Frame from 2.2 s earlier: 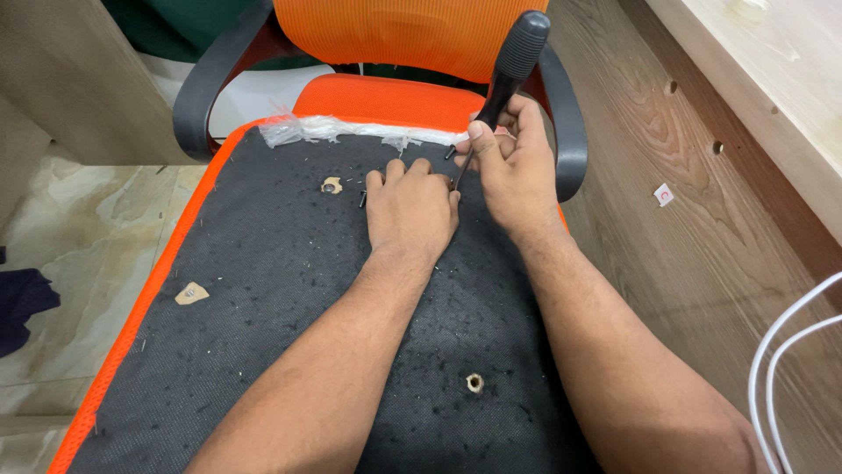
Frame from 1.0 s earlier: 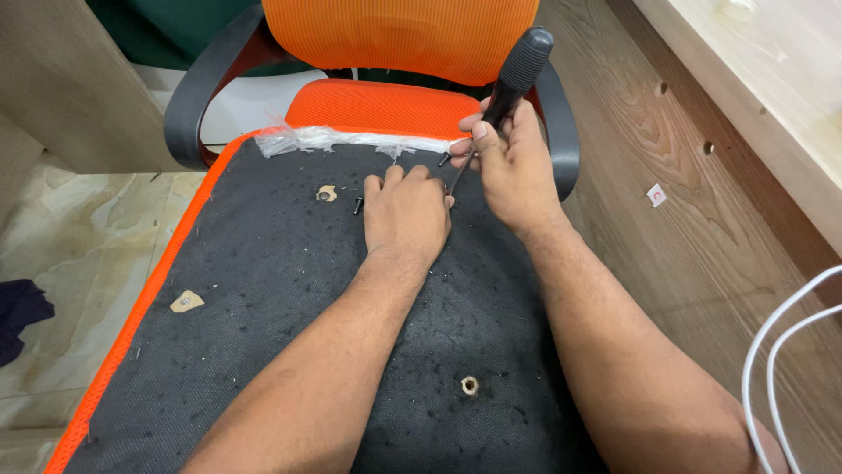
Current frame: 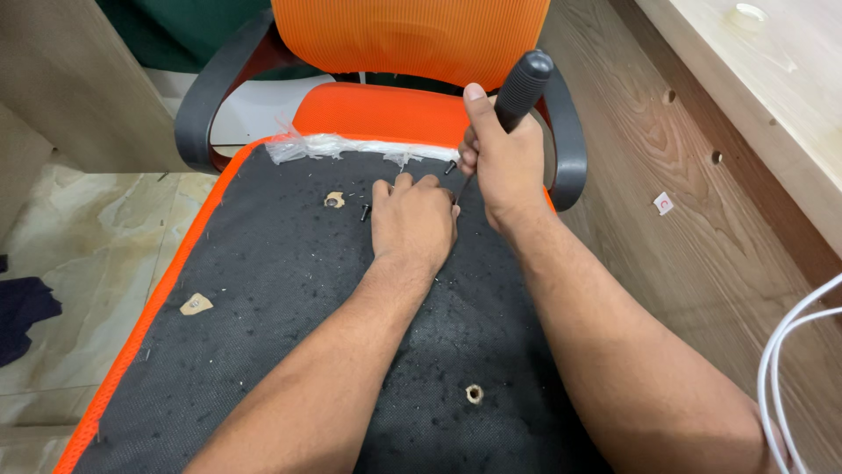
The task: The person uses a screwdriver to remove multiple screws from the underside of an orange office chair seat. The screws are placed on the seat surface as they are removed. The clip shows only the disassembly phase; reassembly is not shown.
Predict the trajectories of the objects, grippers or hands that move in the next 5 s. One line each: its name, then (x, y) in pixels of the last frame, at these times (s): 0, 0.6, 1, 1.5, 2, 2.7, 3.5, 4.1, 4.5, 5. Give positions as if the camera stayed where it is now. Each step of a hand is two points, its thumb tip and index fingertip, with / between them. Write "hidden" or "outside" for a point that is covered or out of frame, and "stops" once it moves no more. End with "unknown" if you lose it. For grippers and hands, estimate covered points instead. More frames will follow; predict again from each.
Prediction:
black-handled screwdriver: (505, 121) (516, 114) (521, 113) (525, 124) (525, 121) (534, 128) (495, 128) (487, 119) (470, 115) (491, 116)
right hand: (471, 89)/(476, 124) (490, 81)/(501, 117) (506, 93)/(503, 111) (498, 139)/(494, 129) (475, 178)/(472, 171) (482, 175)/(483, 168) (462, 180)/(464, 174) (468, 150)/(488, 119) (452, 143)/(461, 123) (468, 141)/(472, 121)

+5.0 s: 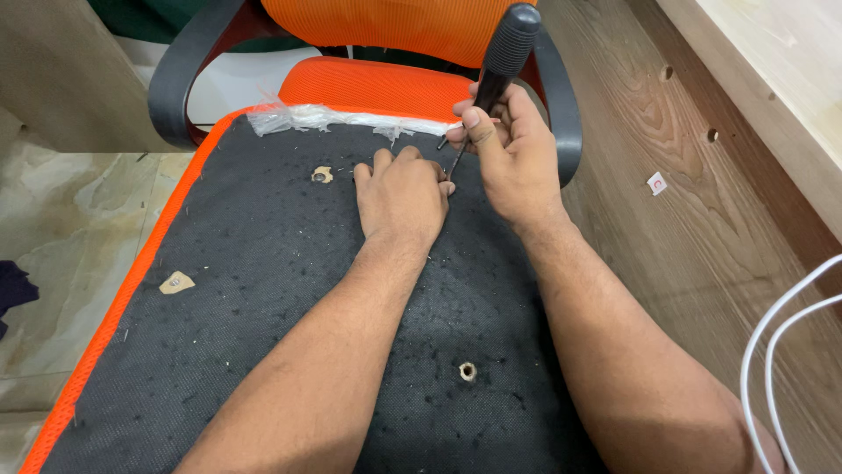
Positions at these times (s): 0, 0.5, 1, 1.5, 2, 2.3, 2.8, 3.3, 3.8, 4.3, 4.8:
black-handled screwdriver: (493, 86) (497, 85) (512, 90) (493, 83) (483, 92) (504, 89) (491, 87) (514, 87) (500, 86) (498, 86) (560, 120)
right hand: (469, 112)/(473, 91) (470, 114)/(476, 105) (474, 115)/(502, 113) (466, 111)/(472, 91) (464, 123)/(464, 98) (475, 108)/(482, 91) (462, 117)/(470, 100) (488, 109)/(492, 90) (466, 114)/(490, 91) (473, 115)/(487, 111) (554, 111)/(554, 124)

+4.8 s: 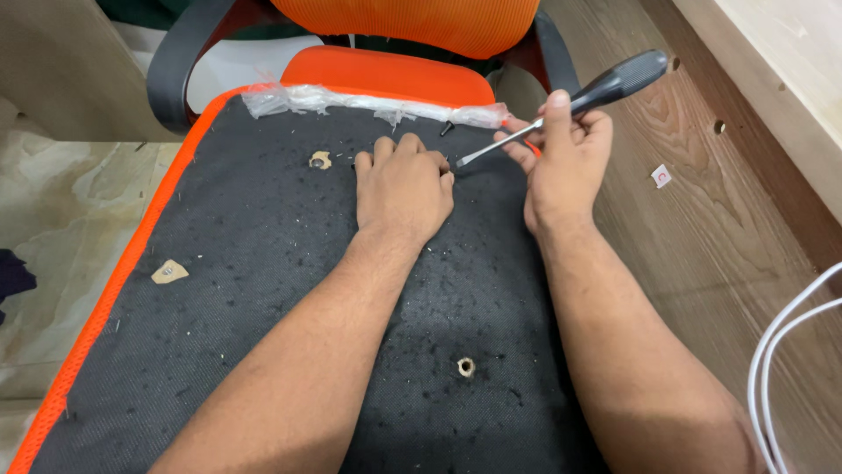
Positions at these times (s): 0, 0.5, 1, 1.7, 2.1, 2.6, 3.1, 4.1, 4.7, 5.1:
black-handled screwdriver: (567, 107) (544, 92) (555, 110) (554, 101) (538, 92) (517, 78) (489, 64) (495, 62) stops
right hand: (562, 97)/(561, 111) (510, 109)/(543, 95) (481, 137)/(475, 144) (480, 132)/(485, 137) (468, 134)/(478, 142) (451, 135)/(466, 144) (464, 93)/(475, 77) (472, 88)/(471, 76) (472, 25)/(487, 41) (465, 38)/(487, 49)

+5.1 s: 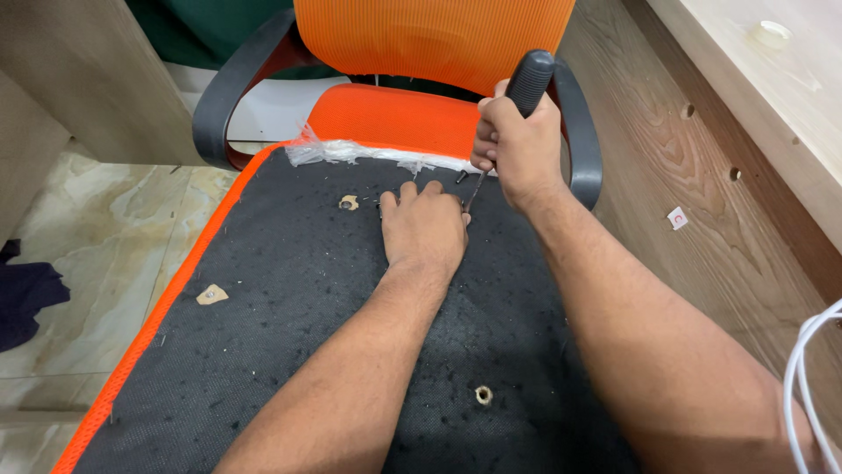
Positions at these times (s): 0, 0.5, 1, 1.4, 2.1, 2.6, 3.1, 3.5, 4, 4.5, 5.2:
black-handled screwdriver: (510, 121) (521, 123) (517, 126) (516, 127) (507, 120) (515, 128) (495, 115) (500, 114) (505, 118) (531, 125) (543, 137)
right hand: (483, 103)/(503, 114) (503, 109)/(506, 107) (501, 105)/(509, 106) (505, 110)/(517, 112) (487, 111)/(488, 116) (501, 116)/(503, 125) (472, 144)/(465, 142) (463, 186)/(465, 175) (468, 189)/(466, 182) (487, 179)/(488, 172) (494, 180)/(498, 172)

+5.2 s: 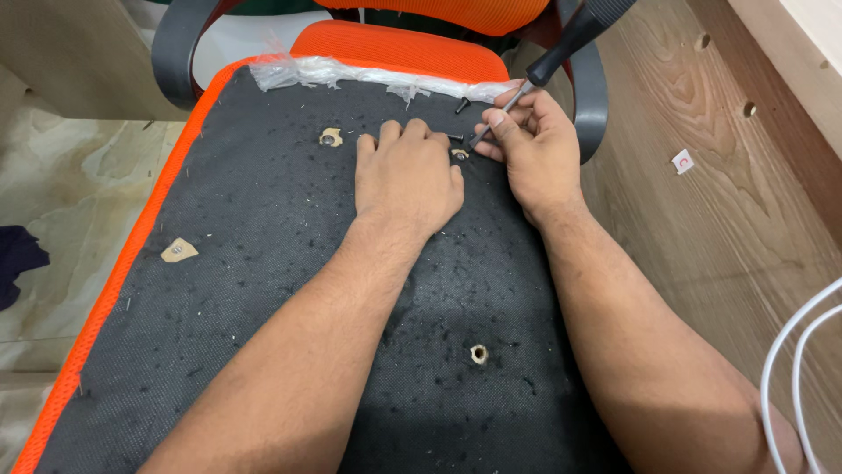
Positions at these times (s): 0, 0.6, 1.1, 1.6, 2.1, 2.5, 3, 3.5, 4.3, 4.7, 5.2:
black-handled screwdriver: (553, 58) (528, 59) (521, 45) (512, 30) (510, 39) (505, 28) (501, 31) (513, 37) (520, 46) (510, 42) (546, 53)
left hand: (452, 172)/(434, 151) (443, 165)/(430, 148) (467, 157)/(446, 154) (465, 163)/(445, 154) (458, 167)/(440, 162) (460, 165)/(441, 160) (460, 163)/(445, 157) (463, 168)/(443, 156) (468, 170)/(451, 156) (465, 173)/(454, 154) (481, 162)/(464, 155)
right hand: (494, 113)/(498, 104) (483, 117)/(483, 106) (467, 126)/(469, 116) outside outside outside (486, 4)/(480, 25) (481, 67)/(473, 67) (505, 68)/(493, 52) (502, 50)/(490, 55) (538, 65)/(520, 62)

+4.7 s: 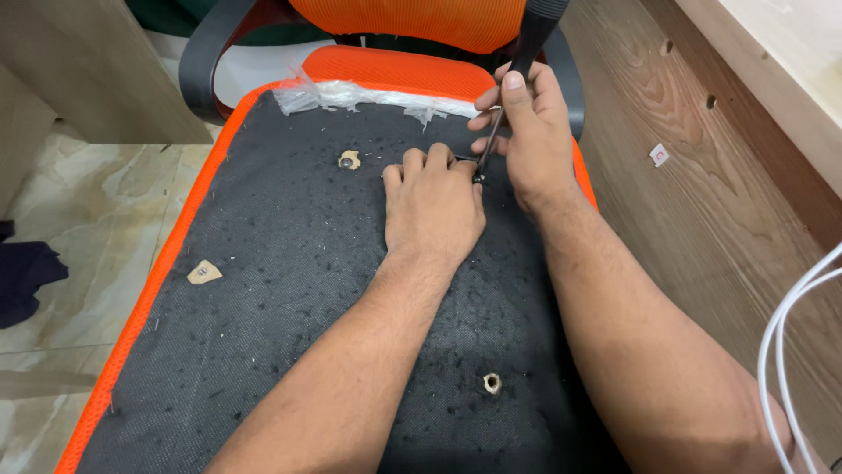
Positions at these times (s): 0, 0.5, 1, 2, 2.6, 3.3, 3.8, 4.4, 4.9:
black-handled screwdriver: (521, 66) (557, 76) (546, 62) (544, 59) (527, 54) stops
left hand: (476, 193)/(464, 174) (492, 182)/(474, 175) (489, 180)/(474, 171) (486, 180)/(470, 172) (481, 182)/(464, 176) stops
right hand: (514, 73)/(500, 77) (549, 88)/(530, 84) (533, 69)/(536, 50) (551, 46)/(521, 72) (501, 4)/(512, 43) (503, 15)/(514, 38) (498, 1)/(516, 43) (494, 29)/(513, 53) outside/(537, 6)

